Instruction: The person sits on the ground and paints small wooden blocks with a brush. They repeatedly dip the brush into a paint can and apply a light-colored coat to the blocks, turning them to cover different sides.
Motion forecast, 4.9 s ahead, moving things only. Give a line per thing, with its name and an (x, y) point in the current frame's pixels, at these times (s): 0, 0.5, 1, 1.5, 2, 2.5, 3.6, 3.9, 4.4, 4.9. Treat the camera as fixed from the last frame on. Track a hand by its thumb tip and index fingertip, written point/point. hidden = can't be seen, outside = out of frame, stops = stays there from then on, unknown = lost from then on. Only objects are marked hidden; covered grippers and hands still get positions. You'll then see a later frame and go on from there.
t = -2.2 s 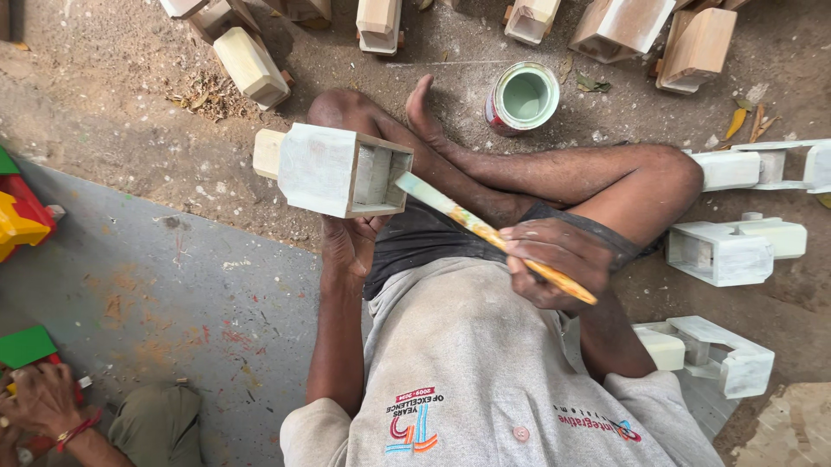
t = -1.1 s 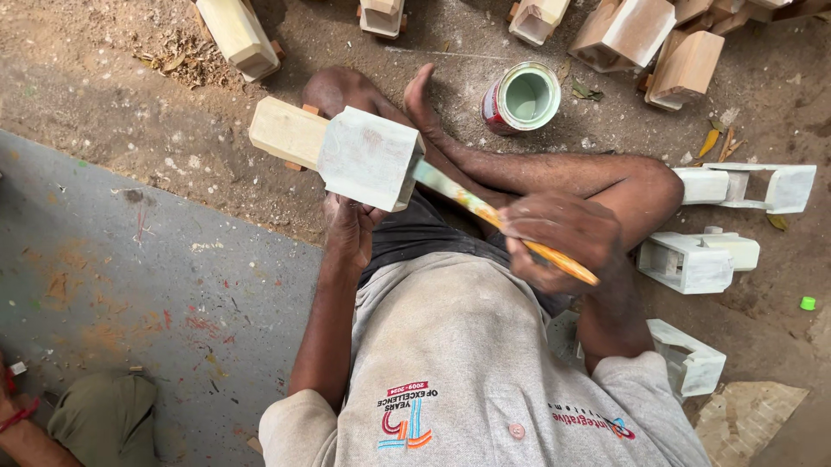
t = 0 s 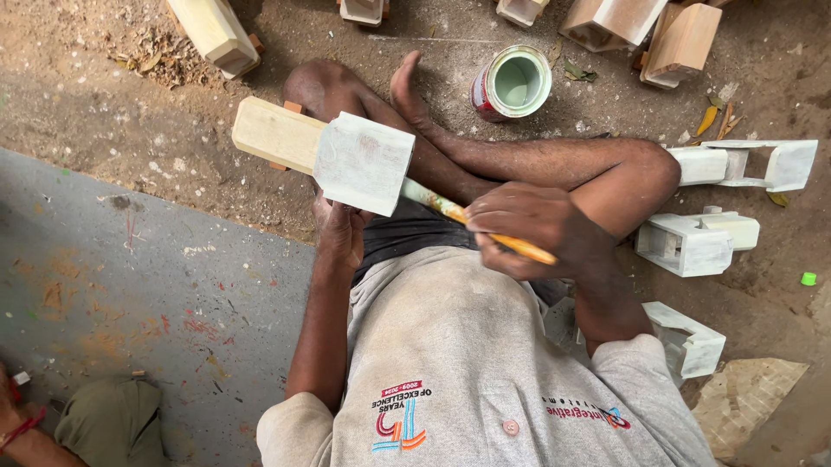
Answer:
partly painted wooden toy truck: (331, 156) (331, 162) (327, 165) (323, 168) (330, 184) (357, 191) (354, 165) (345, 166) (299, 157) (282, 165)
orange-handled paintbrush: (467, 218) (495, 223) (474, 232) (488, 243) (567, 166) (449, 127) (431, 85) (476, 74) (582, 124) (572, 96)
left hand: (339, 190)/(351, 171) (340, 197)/(349, 176) (338, 203)/(345, 175) (328, 215)/(332, 178) (323, 213)/(348, 190) (344, 222)/(379, 196) (336, 161)/(321, 103) (325, 164)/(312, 119) (357, 190)/(311, 151) (356, 197)/(317, 164)
right hand: (490, 238)/(484, 225) (500, 234)/(493, 222) (486, 254)/(480, 239) (505, 262)/(499, 251) (600, 254)/(584, 218) (418, 256)/(450, 194) (407, 211)/(439, 146) (443, 212)/(477, 139) (584, 159)/(593, 149) (567, 109)/(583, 92)

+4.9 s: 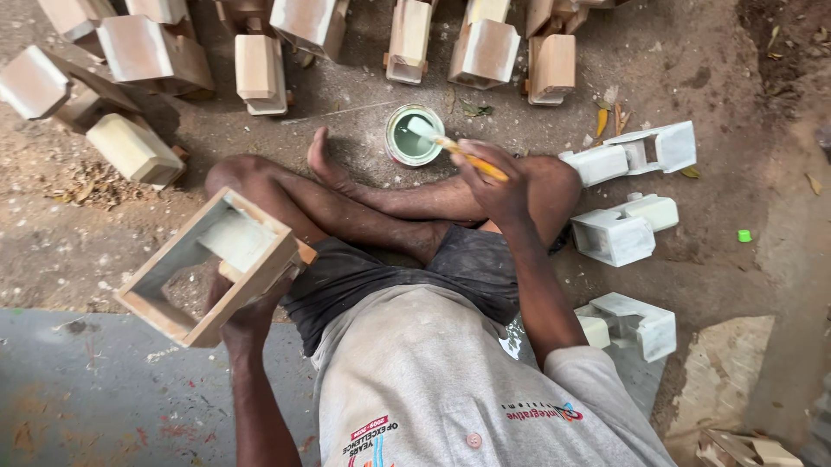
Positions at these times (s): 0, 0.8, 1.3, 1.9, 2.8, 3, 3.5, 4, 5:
partly painted wooden toy truck: (214, 267) (214, 259) (207, 254) (230, 249) (277, 264) (281, 263) stops
orange-handled paintbrush: (454, 148) (446, 139) (487, 157) (477, 214) (422, 303) (418, 326) (431, 322) (416, 336) (422, 282)
left hand: (290, 277)/(249, 256) (291, 270)/(248, 251) (285, 274)/(234, 249) (294, 267)/(253, 245) (307, 278)/(257, 255) (311, 278)/(259, 256) (310, 277)/(259, 257) (313, 280)/(262, 260) (315, 282)/(258, 257)
right hand: (454, 159)/(462, 143) (436, 138)/(440, 128) (495, 160)/(502, 151) (513, 236)/(513, 219) (446, 327)/(453, 319) (447, 344)/(451, 340) (456, 347)/(455, 343) (440, 362)/(443, 356) (449, 295)/(448, 292)

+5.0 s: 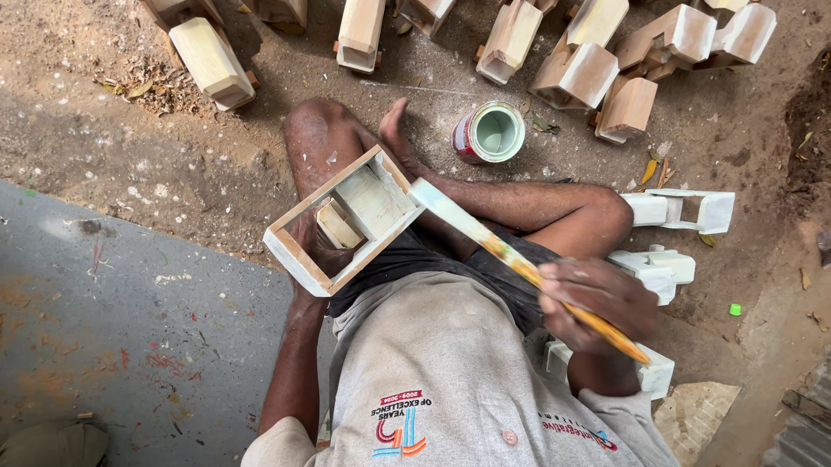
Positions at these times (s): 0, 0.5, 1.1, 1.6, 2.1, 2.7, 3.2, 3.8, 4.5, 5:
partly painted wooden toy truck: (344, 221) (348, 225) (350, 230) (352, 232) (352, 234) (354, 234) (356, 233) (356, 230) (391, 218) (399, 218)
orange-handled paintbrush: (523, 267) (515, 259) (568, 255) (533, 164) (530, 149) (517, 138) (547, 159) (524, 217) (505, 272) (525, 265)
left hand: (367, 244)/(321, 203) (370, 248)/(328, 208) (372, 246)/(327, 203) (370, 250)/(328, 206) (370, 250)/(327, 205) (370, 247)/(332, 205) (369, 244)/(333, 206) (368, 240)/(336, 205) (381, 224)/(345, 196) (383, 224)/(348, 195)
right hand: (548, 286)/(552, 283) (547, 278)/(552, 273) (606, 273)/(622, 269) (581, 143)/(585, 146) (579, 118)/(581, 128) (569, 107)/(571, 117) (595, 154)/(589, 150) (560, 240)/(563, 220) (538, 322)/(511, 286) (560, 313)/(531, 278)

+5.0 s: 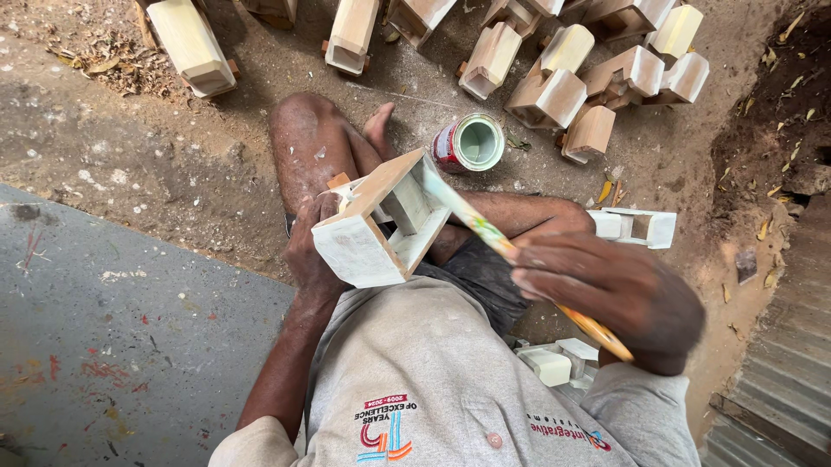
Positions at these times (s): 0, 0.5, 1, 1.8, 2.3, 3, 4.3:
partly painted wooden toy truck: (380, 219) (379, 222) (345, 217) (329, 221) (324, 224) (301, 226) (301, 222)
orange-handled paintbrush: (519, 259) (524, 257) (583, 262) (511, 302) (542, 288) (505, 151) (540, 187)
left hand: (363, 225)/(329, 193) (366, 230)/(330, 196) (326, 226)/(308, 205) (338, 245)/(305, 212) (341, 245)/(307, 212) (334, 240)/(290, 210) (333, 241)/(292, 210)
right hand: (551, 306)/(525, 272) (554, 290)/(528, 272) (613, 290)/(630, 276) (543, 315)/(550, 308) (573, 307)/(580, 299) (489, 139)/(499, 133) (554, 183)/(558, 193)

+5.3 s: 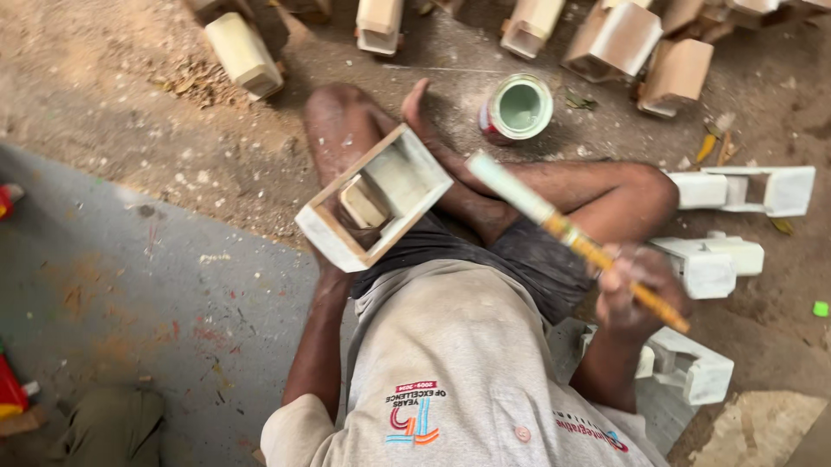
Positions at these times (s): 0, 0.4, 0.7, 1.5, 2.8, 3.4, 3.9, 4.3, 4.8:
partly painted wooden toy truck: (373, 198) (380, 199) (380, 197) (379, 199) (376, 198) (374, 197) (375, 199) (365, 211) (374, 243)
orange-handled paintbrush: (576, 241) (504, 305) (494, 318) (507, 310) (529, 274) (526, 279) (545, 281) (573, 205) (564, 187)
left hand: (381, 221)/(344, 191) (364, 208)/(348, 200) (370, 211)/(344, 188) (381, 221)/(348, 197) (384, 223)/(342, 187) (381, 226)/(343, 188) (380, 229)/(343, 189) (374, 227)/(343, 181) (356, 292)/(369, 221)
right hand: (615, 281)/(624, 270) (548, 333)/(558, 324) (529, 343)/(544, 336) (544, 335)/(554, 327) (563, 298)/(574, 297) (563, 303)/(576, 301) (579, 303)/(592, 300) (641, 204)/(635, 204) (646, 155)/(623, 162)

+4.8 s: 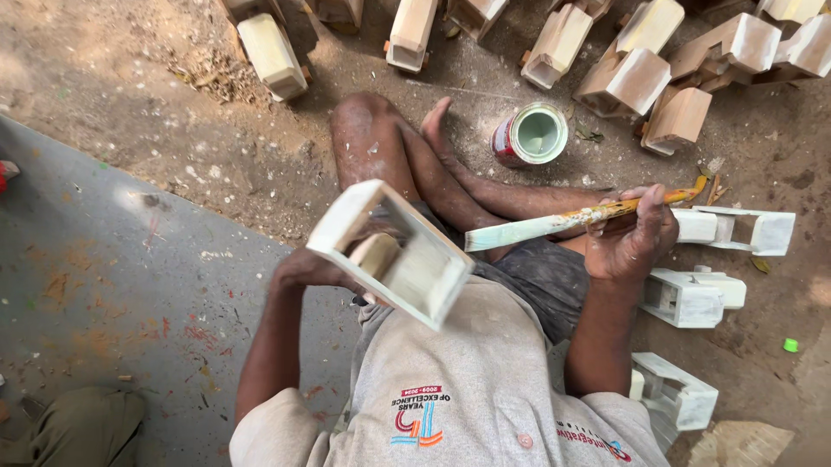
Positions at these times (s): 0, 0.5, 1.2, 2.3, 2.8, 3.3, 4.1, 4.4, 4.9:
partly painted wooden toy truck: (390, 256) (404, 224) (402, 181) (400, 221) (400, 220) (384, 225) (346, 244) (351, 252) (352, 249)
orange-handled paintbrush: (582, 217) (593, 231) (591, 220) (565, 247) (567, 246) (615, 218) (610, 172) (592, 156) (559, 139)
left hand: (368, 303)/(386, 233) (386, 278)/(402, 220) (388, 197)/(410, 174) (374, 248)/(416, 219) (369, 243)/(414, 221) (363, 225)/(410, 224) (343, 217)/(373, 220) (358, 224)/(385, 226) (361, 237)/(382, 237)
right hand: (663, 194)/(639, 199) (663, 213)/(650, 214) (663, 210)/(648, 214) (619, 225)/(615, 238) (617, 222)/(614, 235) (674, 217)/(659, 226) (643, 162)/(631, 175) (601, 140)/(600, 147) (539, 118)/(552, 120)

